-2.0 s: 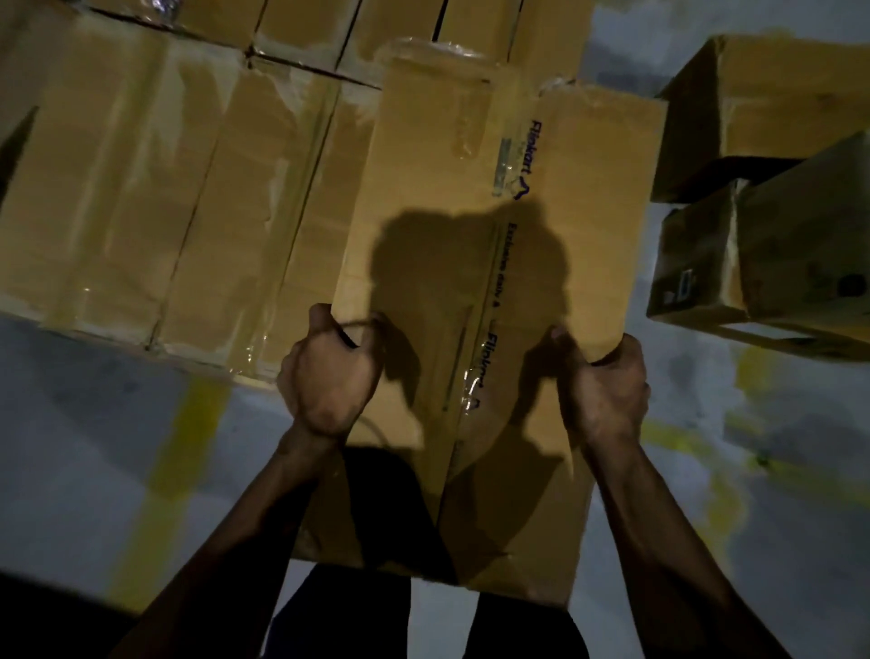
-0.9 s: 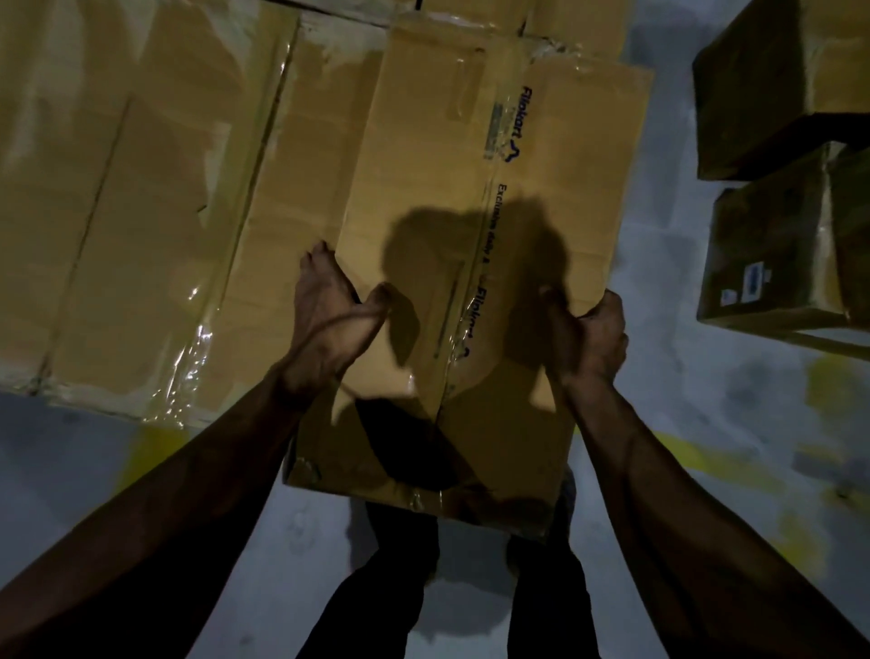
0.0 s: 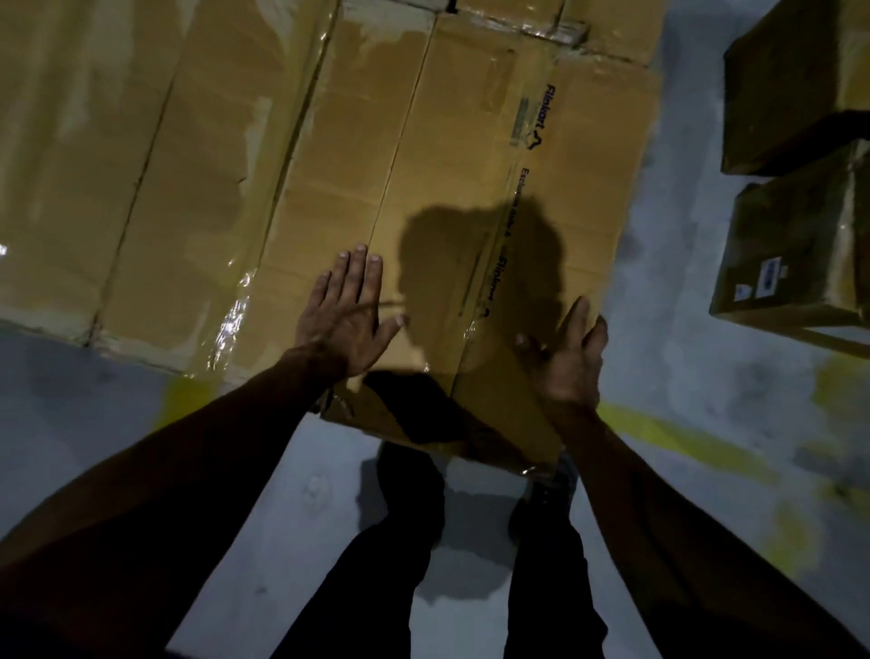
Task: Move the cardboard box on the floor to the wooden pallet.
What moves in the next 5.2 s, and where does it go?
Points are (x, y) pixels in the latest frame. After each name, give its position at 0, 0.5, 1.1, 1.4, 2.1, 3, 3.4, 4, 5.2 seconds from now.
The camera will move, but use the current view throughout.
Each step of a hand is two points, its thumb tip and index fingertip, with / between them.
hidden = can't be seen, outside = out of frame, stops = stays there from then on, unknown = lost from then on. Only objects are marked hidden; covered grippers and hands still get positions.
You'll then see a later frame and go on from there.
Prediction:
brown box with Flipkart tape: (489, 242) (487, 244) (560, 202) stops
left hand: (403, 313)/(368, 255) (336, 436)/(329, 355) (377, 430)/(349, 392) (467, 548)/(402, 424) outside outside outside outside outside
right hand: (519, 333)/(587, 294) (463, 467)/(536, 391) (578, 470)/(610, 430) outside outside outside outside outside outside

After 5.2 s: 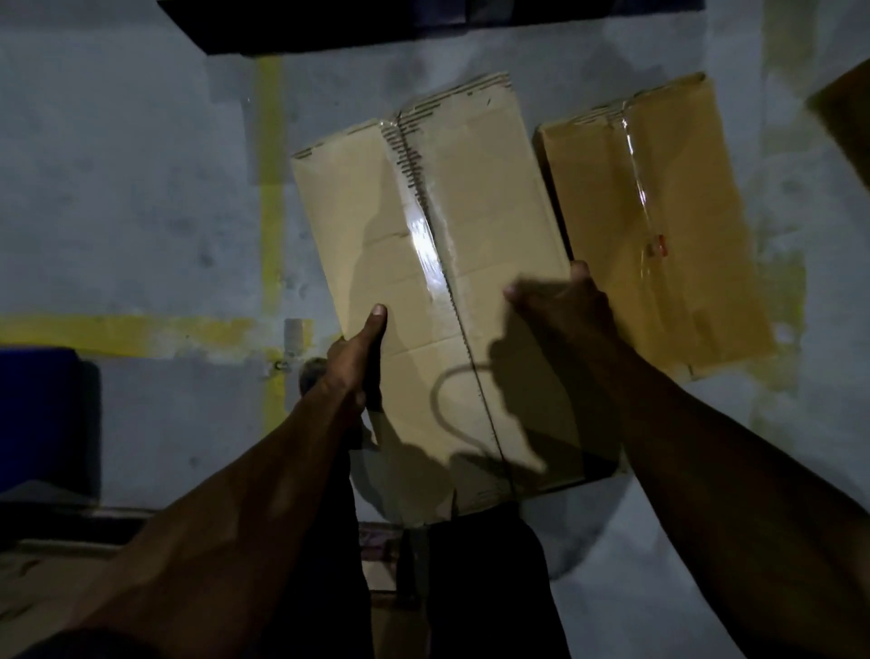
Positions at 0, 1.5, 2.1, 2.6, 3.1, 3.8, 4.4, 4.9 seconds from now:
pale box with clear tape: (449, 299) outside outside outside outside outside outside outside

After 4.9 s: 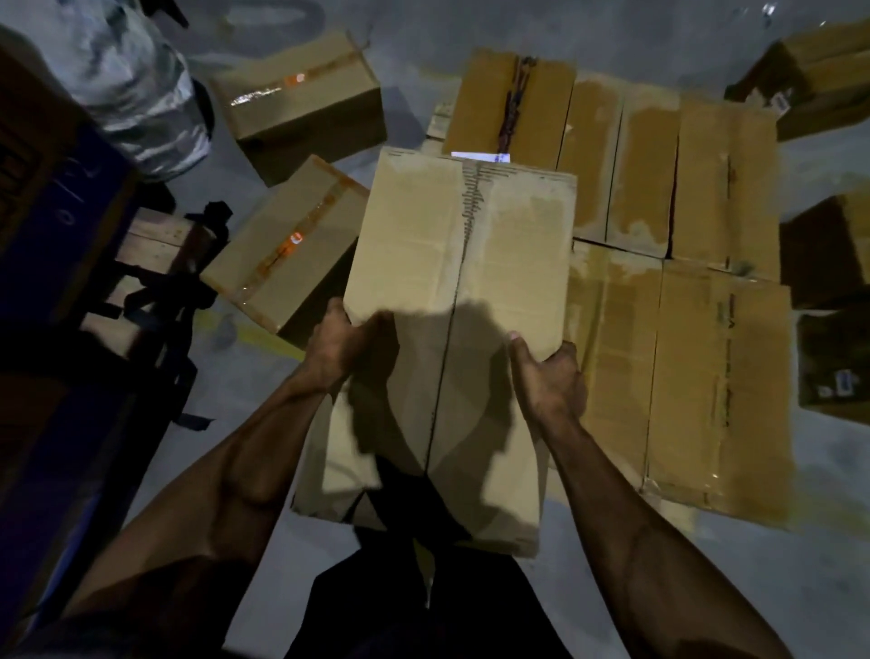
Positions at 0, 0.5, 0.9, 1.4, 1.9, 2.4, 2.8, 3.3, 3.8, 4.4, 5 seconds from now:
pale box with clear tape: (446, 347) (457, 315) (462, 300) (464, 289) (471, 282) (467, 288) (470, 300) stops
left hand: (388, 305)/(355, 300) (408, 291)/(386, 267) (406, 343)/(394, 323) (374, 435)/(357, 369) (369, 422)/(369, 375) (376, 422)/(366, 370) (370, 402)/(351, 384) (251, 343)/(234, 326) (80, 258)/(91, 258) (194, 229)/(191, 230) (267, 229)/(254, 228)
right hand: (517, 328)/(553, 347) (510, 301)/(556, 302) (494, 358)/(535, 331) (463, 454)/(520, 405) (482, 448)/(520, 398) (480, 451)/(519, 402) (492, 442)/(504, 424) (343, 364)/(369, 340) (194, 291)/(246, 284) (274, 255)/(302, 261) (315, 251)/(345, 270)

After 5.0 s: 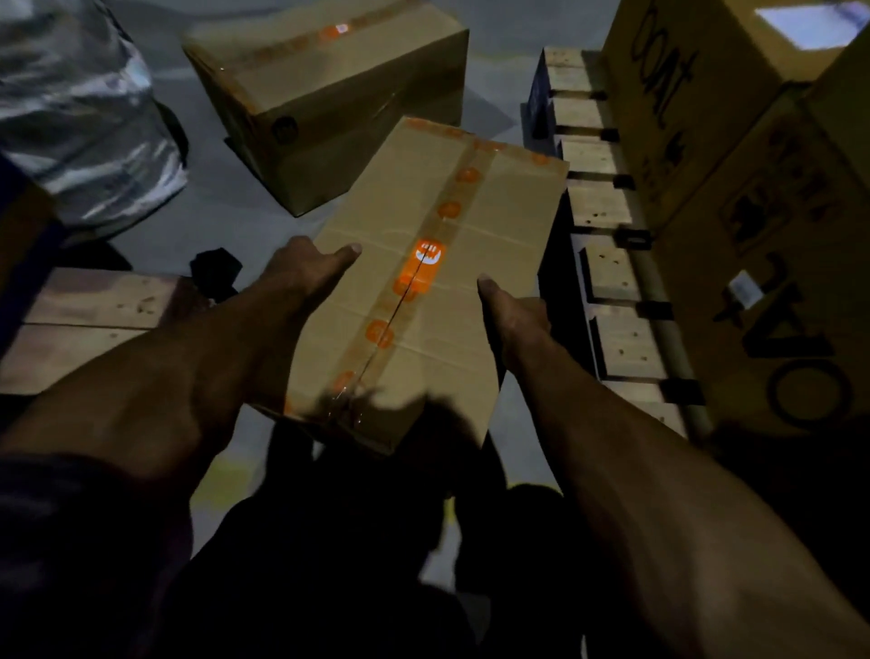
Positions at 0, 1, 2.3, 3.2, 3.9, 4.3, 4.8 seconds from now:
left hand: (361, 244)/(317, 257) (295, 185)/(249, 238) unknown
right hand: (481, 269)/(525, 304) (558, 237)/(592, 299) unknown

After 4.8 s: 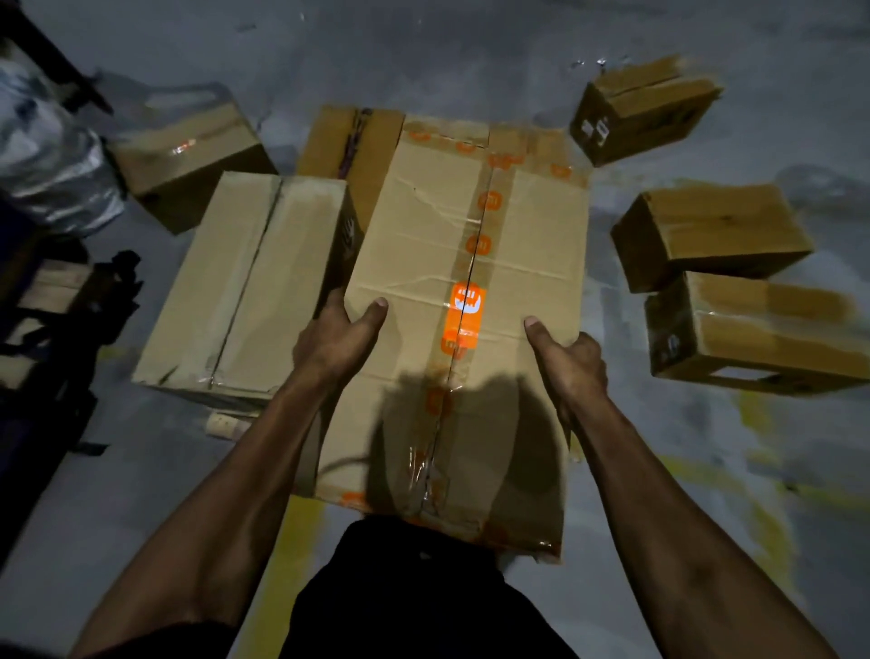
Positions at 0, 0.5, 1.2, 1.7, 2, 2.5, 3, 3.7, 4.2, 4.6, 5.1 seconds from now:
box with orange logo tape: (455, 340) (424, 328) (412, 331) (411, 325) (411, 309) (405, 295) (407, 293) (390, 300) stops
left hand: (382, 296)/(355, 294) (359, 268)/(336, 266) (352, 306)/(317, 284) (347, 325)/(319, 292) (328, 370)/(310, 330) (306, 410)/(300, 356) (306, 401)/(304, 359) (373, 451)/(367, 429) (515, 449)/(513, 423) (660, 496)/(656, 464) outside/(838, 521)
right hand: (536, 313)/(562, 332) (464, 282)/(489, 304) (434, 291)/(468, 304) (419, 330)/(460, 309) (409, 383)/(445, 350) (400, 423)/(440, 366) (405, 421)/(439, 367) (460, 466)/(492, 452) (577, 531)/(612, 536) (752, 608)/(782, 620) outside

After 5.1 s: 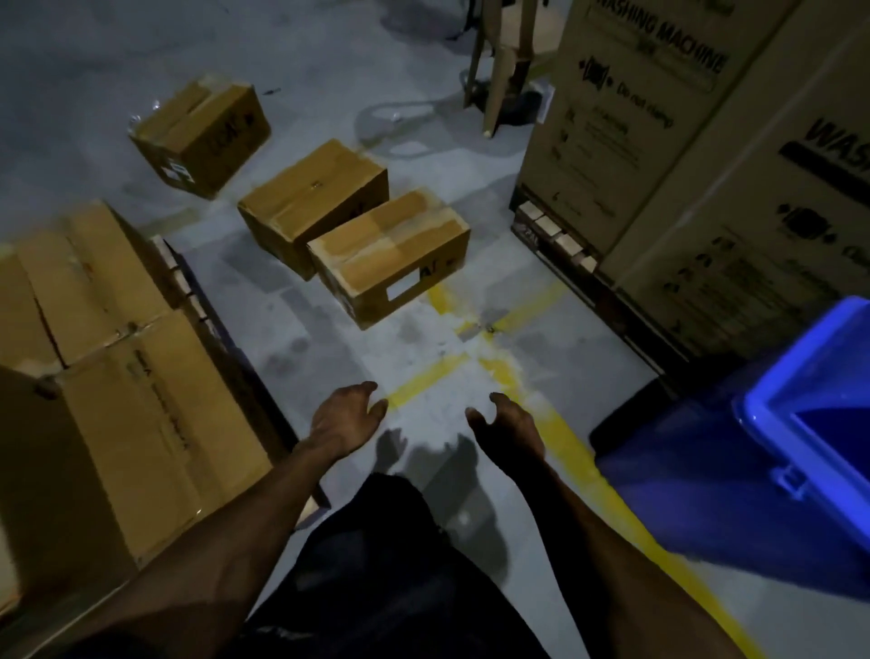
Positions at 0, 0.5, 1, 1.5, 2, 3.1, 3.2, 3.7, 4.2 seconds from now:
left hand: (383, 399)/(370, 383) (426, 269)/(410, 270) (434, 194)/(417, 205) (437, 159)/(419, 176) (387, 162)/(385, 185) (402, 229)/(413, 242) (402, 238)/(411, 243) (404, 255)/(430, 272) (402, 240)/(421, 232)
right hand: (470, 410)/(496, 395) (500, 241)/(514, 234) (492, 143)/(492, 146) (469, 107)/(461, 112) (388, 95)/(376, 98) (365, 195)/(348, 199) (367, 206)/(350, 207) (381, 227)/(366, 225) (369, 215)/(356, 216)

